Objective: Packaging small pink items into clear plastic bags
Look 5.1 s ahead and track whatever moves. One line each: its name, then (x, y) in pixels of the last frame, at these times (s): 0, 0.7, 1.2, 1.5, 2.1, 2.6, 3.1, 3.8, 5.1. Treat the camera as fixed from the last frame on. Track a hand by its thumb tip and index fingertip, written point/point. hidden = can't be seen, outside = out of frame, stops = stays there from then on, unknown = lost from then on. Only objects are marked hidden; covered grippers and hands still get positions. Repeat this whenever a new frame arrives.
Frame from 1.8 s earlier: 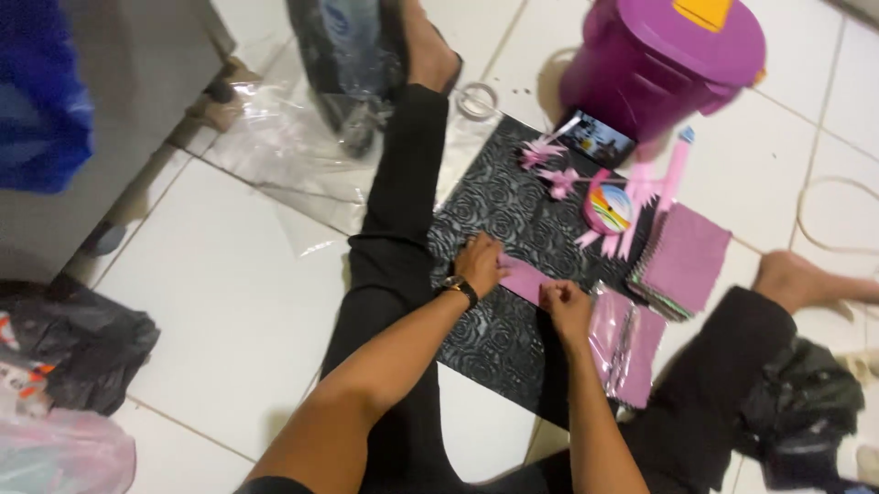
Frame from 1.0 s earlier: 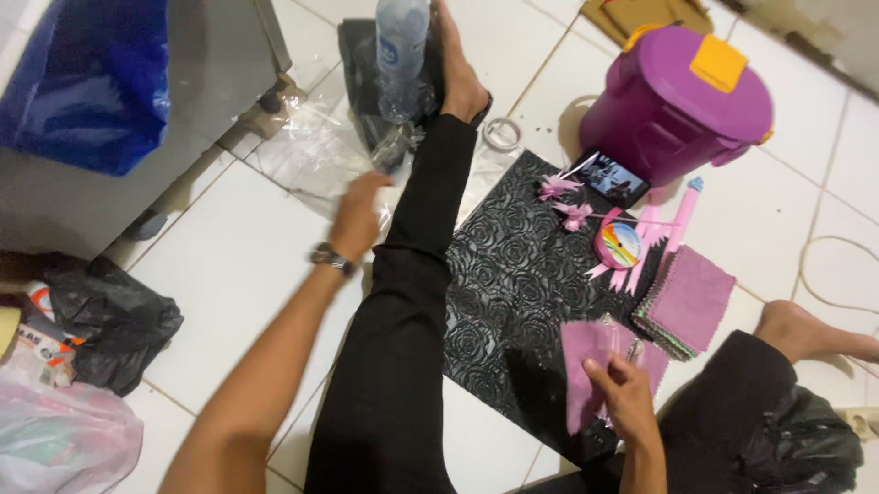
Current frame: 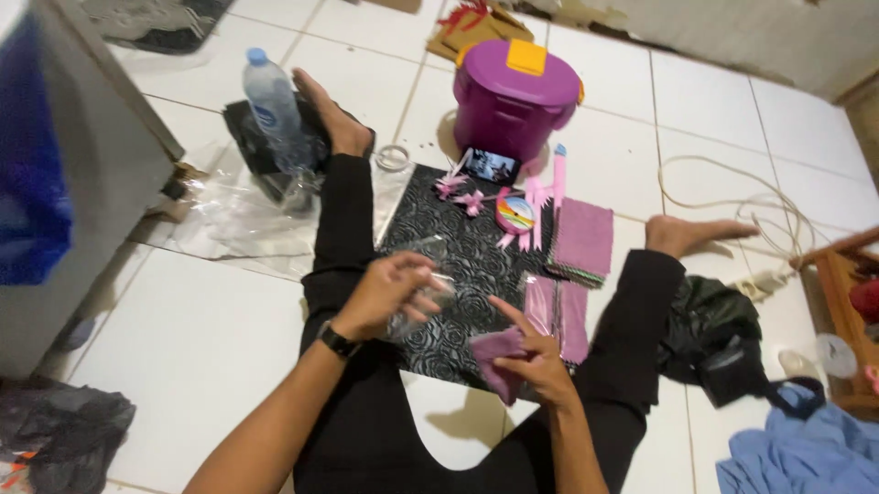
pink cloth with zigzag edges: (497, 360) (494, 336) (508, 341) (509, 340) (514, 340) (510, 343) (501, 340) (485, 347) (479, 360)
clear plastic bag: (418, 279) (474, 292) (439, 282) (427, 279) (477, 311) (482, 314) (466, 306) (472, 299) (436, 282)
left hand: (430, 274)/(434, 271) (472, 313)/(471, 314) (462, 323)/(457, 318) (434, 291)/(436, 278) (470, 331)/(456, 346) (464, 341)/(449, 321) (461, 327)/(444, 310) (469, 327)/(468, 328) (460, 303)/(456, 309)
right hand: (493, 360)/(489, 348) (489, 315)/(489, 313) (505, 318)/(509, 311) (507, 317)/(511, 311) (517, 318)/(519, 313) (516, 322)/(518, 318) (503, 328)/(505, 320) (482, 325)/(482, 323) (475, 342)/(478, 348)

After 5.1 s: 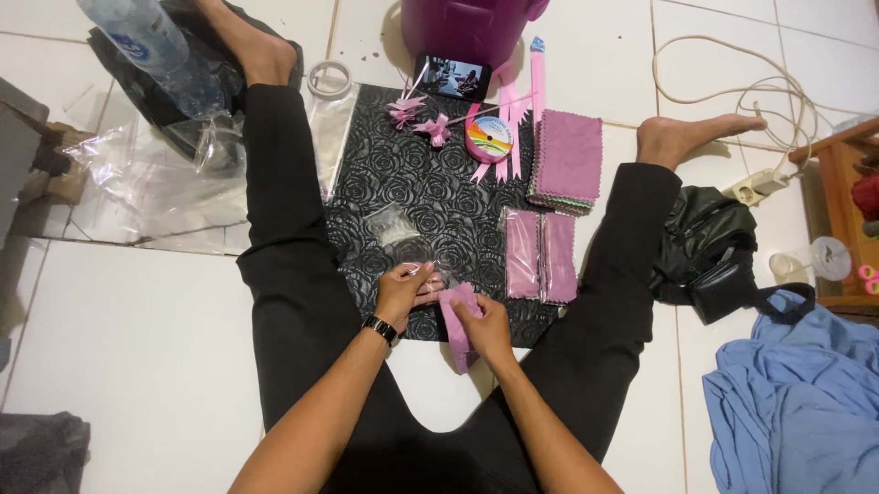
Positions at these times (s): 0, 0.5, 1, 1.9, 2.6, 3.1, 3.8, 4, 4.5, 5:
pink cloth with zigzag edges: (459, 324) (454, 316) (456, 319) (455, 324) (457, 303) (463, 311) stops
clear plastic bag: (401, 242) (423, 243) (432, 243) (442, 253) (439, 251) (448, 250) (452, 256) (453, 257) (442, 249) (444, 259)
left hand: (431, 264)/(428, 268) (438, 267)/(448, 261) (444, 271)/(455, 262) (455, 283)/(459, 272) (439, 266)/(455, 265) (456, 278)/(466, 276) (461, 287)/(469, 286) (450, 279)/(457, 276) (452, 282)/(450, 276) (447, 285)/(448, 276)
right hand: (453, 305)/(457, 310) (456, 290)/(454, 304) (454, 291)/(461, 304) (454, 288)/(456, 306) (450, 286)/(467, 276) (450, 284)/(465, 271) (465, 276)/(466, 274) (459, 280)/(463, 283) (455, 288)/(460, 290) (460, 297)/(473, 314)

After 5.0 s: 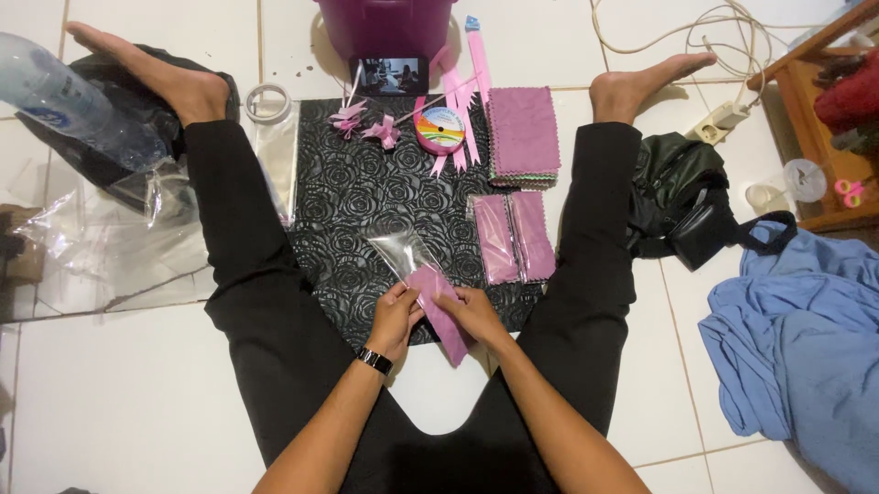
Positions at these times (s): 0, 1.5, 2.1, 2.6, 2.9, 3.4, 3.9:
pink cloth with zigzag edges: (438, 310) (439, 298) (415, 306) (415, 285) (413, 280) (395, 277) (415, 270)
clear plastic bag: (411, 263) (420, 266) (382, 280) (391, 262) (399, 268) (401, 278) (422, 271)
left hand: (420, 287)/(421, 278) (428, 284)/(436, 287) (392, 268)/(391, 261) (395, 272)/(396, 258) (421, 283)/(414, 270) (410, 276)/(396, 264) (389, 265)/(413, 275)
right hand: (433, 298)/(449, 312) (434, 291)/(442, 301) (418, 313)/(420, 309) (429, 301)/(432, 306) (433, 295)/(442, 302) (444, 289)/(444, 291) (453, 267)/(450, 271)

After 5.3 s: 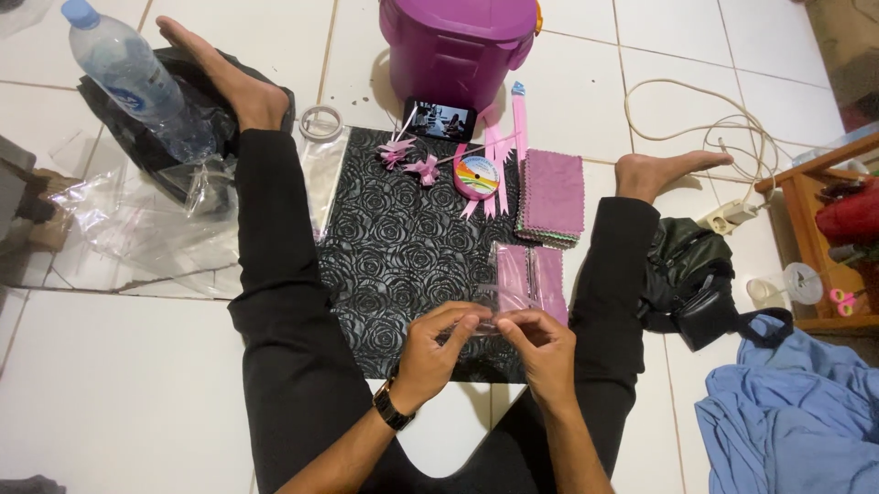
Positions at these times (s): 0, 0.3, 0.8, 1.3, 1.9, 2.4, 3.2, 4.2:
pink cloth with zigzag edges: (483, 325) (479, 330) (480, 326) (477, 323) (514, 320) (519, 285) stops
clear plastic bag: (485, 312) (483, 309) (482, 307) (479, 317) (514, 314) (518, 281) stops
left hand: (477, 314)/(489, 318) (469, 312)/(468, 317) (463, 305)/(465, 314) (475, 330)/(469, 286) (448, 313)/(449, 310) (443, 330)/(442, 326) (449, 328)/(446, 326) (449, 305)/(446, 296)
right hand: (498, 323)/(502, 321) (507, 320)/(496, 322) (505, 322)/(495, 309) (481, 338)/(483, 312) (522, 292)/(522, 289) (522, 262)/(540, 241) (535, 214)/(536, 213) (485, 301)/(478, 287)

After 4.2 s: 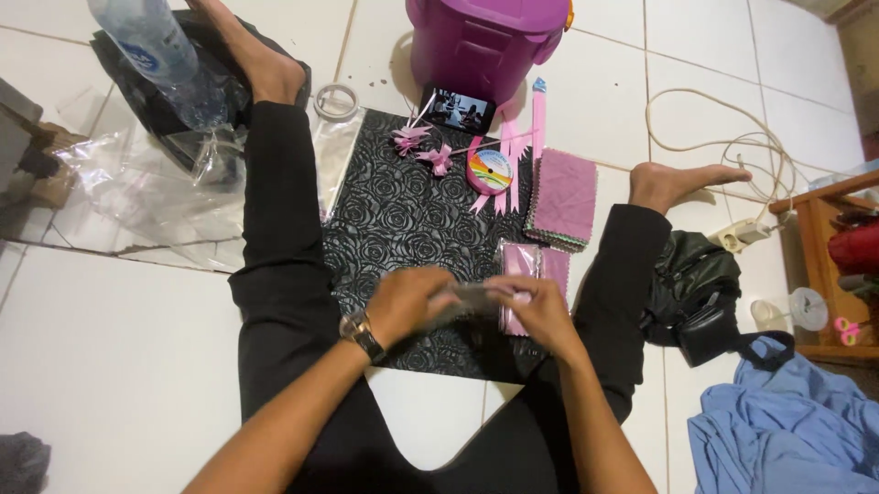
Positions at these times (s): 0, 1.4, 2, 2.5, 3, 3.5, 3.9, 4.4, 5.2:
grey cloth with zigzag edges: (470, 298) (432, 260) (422, 265) (423, 262) (421, 285) (452, 332) (542, 341) (535, 339) (523, 334)
left hand: (453, 300)/(450, 290) (418, 265)/(416, 260) (394, 279)/(394, 270) (396, 267)/(393, 264) (417, 269)/(413, 263) (406, 279)/(393, 286) (271, 213)/(264, 208) (241, 222)/(250, 220) (239, 227)/(249, 238)
right hand: (490, 298)/(484, 283) (440, 269)/(443, 264) (438, 273)/(446, 272) (437, 280)/(433, 270) (442, 292)/(440, 280) (445, 323)/(456, 335) (539, 319)/(534, 323) (534, 316)/(533, 326) (520, 312)/(516, 310)

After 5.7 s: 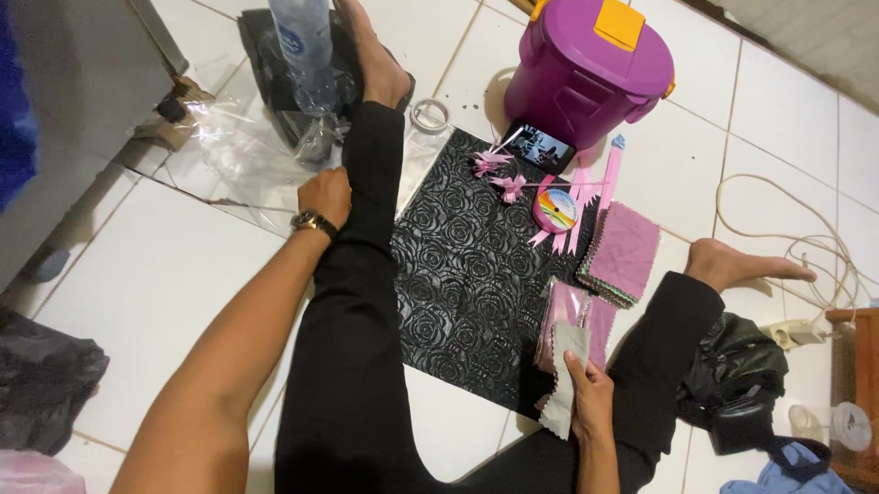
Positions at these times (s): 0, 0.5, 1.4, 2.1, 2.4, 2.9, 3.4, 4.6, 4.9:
grey cloth with zigzag edges: (564, 376) (560, 374) (563, 374) (562, 381) (569, 387) (493, 427) (508, 417) (554, 374) (553, 375)
clear plastic bag: hidden hidden hidden (243, 185) (328, 191) (492, 352) (476, 346) (483, 375) (472, 383)
left hand: (334, 187)/(340, 187) (342, 191)/(341, 198) (341, 202)/(351, 194) (225, 201)/(225, 198) (313, 213)/(303, 208) (472, 343)/(469, 323) (462, 331)/(458, 298) (457, 346)/(459, 328) (454, 334)/(456, 330)
right hand: (567, 355)/(561, 353) (561, 350)/(558, 359) (566, 353)/(560, 353) (564, 357)/(558, 358) (574, 365)/(566, 363) (493, 431)/(484, 424) (507, 423)/(508, 426) (560, 361)/(559, 353) (560, 360)/(560, 351)

